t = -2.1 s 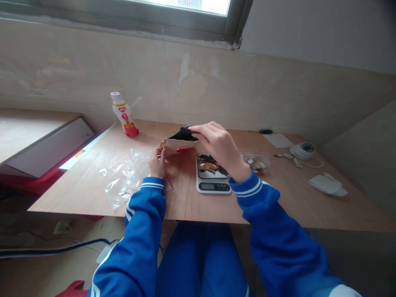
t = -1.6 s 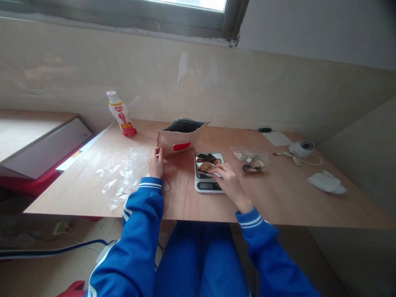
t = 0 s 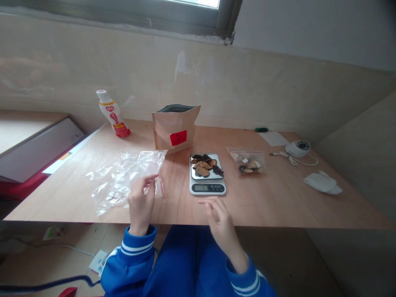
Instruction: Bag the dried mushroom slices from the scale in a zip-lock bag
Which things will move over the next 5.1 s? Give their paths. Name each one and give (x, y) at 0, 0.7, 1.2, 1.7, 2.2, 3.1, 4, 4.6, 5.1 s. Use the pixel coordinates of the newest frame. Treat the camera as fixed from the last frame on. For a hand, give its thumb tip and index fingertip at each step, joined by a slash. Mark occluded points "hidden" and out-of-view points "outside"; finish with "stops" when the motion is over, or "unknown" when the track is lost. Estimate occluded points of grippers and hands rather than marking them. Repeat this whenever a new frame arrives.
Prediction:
small clear zip-lock bag: (147, 172) (181, 188) (183, 170) (183, 172) stops
dried mushroom slices: (205, 166) (205, 166) (205, 166) (205, 166) (203, 165) (200, 154) (206, 157) (206, 161) (175, 175)
left hand: (155, 182)/(159, 177) (178, 196)/(177, 185) (172, 173)/(171, 171) (178, 173)/(173, 171) (176, 175)/(172, 172) (177, 176)/(172, 172) (175, 179)/(169, 175) stops
right hand: (206, 205)/(198, 201) (180, 191)/(183, 194) (219, 170)/(217, 169) (220, 167)/(222, 166) (206, 161)/(205, 156) (197, 155)/(201, 152) (203, 159)/(203, 159) (211, 165)/(212, 160) (204, 153)/(198, 152)

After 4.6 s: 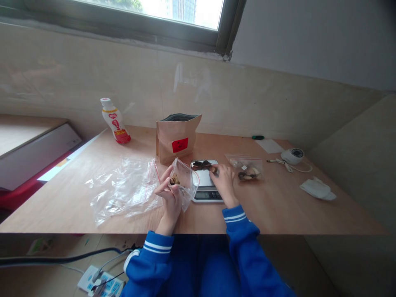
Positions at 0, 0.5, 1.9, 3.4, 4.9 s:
small clear zip-lock bag: (184, 181) (183, 181) (170, 183) (193, 195) (220, 199)
dried mushroom slices: (207, 167) (178, 182) (169, 182) (190, 201) (219, 203)
left hand: (175, 185)/(169, 184) (177, 185)/(171, 183) (162, 183)/(154, 179) (171, 185)/(170, 188) (202, 182)/(199, 185)
right hand: (212, 172)/(213, 167) (207, 161)/(201, 159) (187, 180)/(185, 172) (226, 176)/(219, 178) (243, 195)/(239, 195)

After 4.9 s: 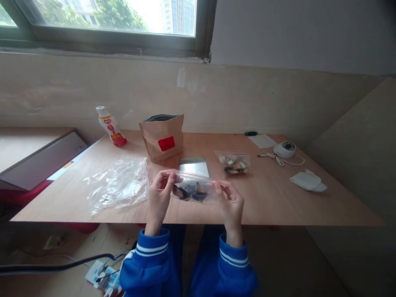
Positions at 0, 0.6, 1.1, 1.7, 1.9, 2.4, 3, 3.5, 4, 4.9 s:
small clear zip-lock bag: (192, 189) (182, 186) (178, 187) (177, 189) (176, 191) (179, 193) (179, 193) (180, 196) (176, 195) (173, 197)
dried mushroom slices: (191, 192) (180, 189) (175, 190) (173, 193) (173, 195) (177, 196) (177, 196) (179, 198) (175, 197) (175, 200)
left hand: (175, 173)/(175, 177) (162, 178)/(166, 183) (160, 177)/(164, 181) (159, 181)/(161, 183) (155, 180)/(159, 185) (166, 186)/(165, 186) (166, 184)/(165, 185) (172, 191)/(171, 190) (168, 189)/(168, 189) (173, 191)/(174, 191)
right hand: (214, 184)/(213, 185) (200, 176)/(200, 176) (198, 179)/(197, 179) (197, 182)/(197, 183) (195, 181)/(196, 183) (194, 184)/(192, 183) (193, 185)/(193, 186) (189, 189)/(190, 187) (186, 188)/(186, 190) (183, 185)/(179, 193)

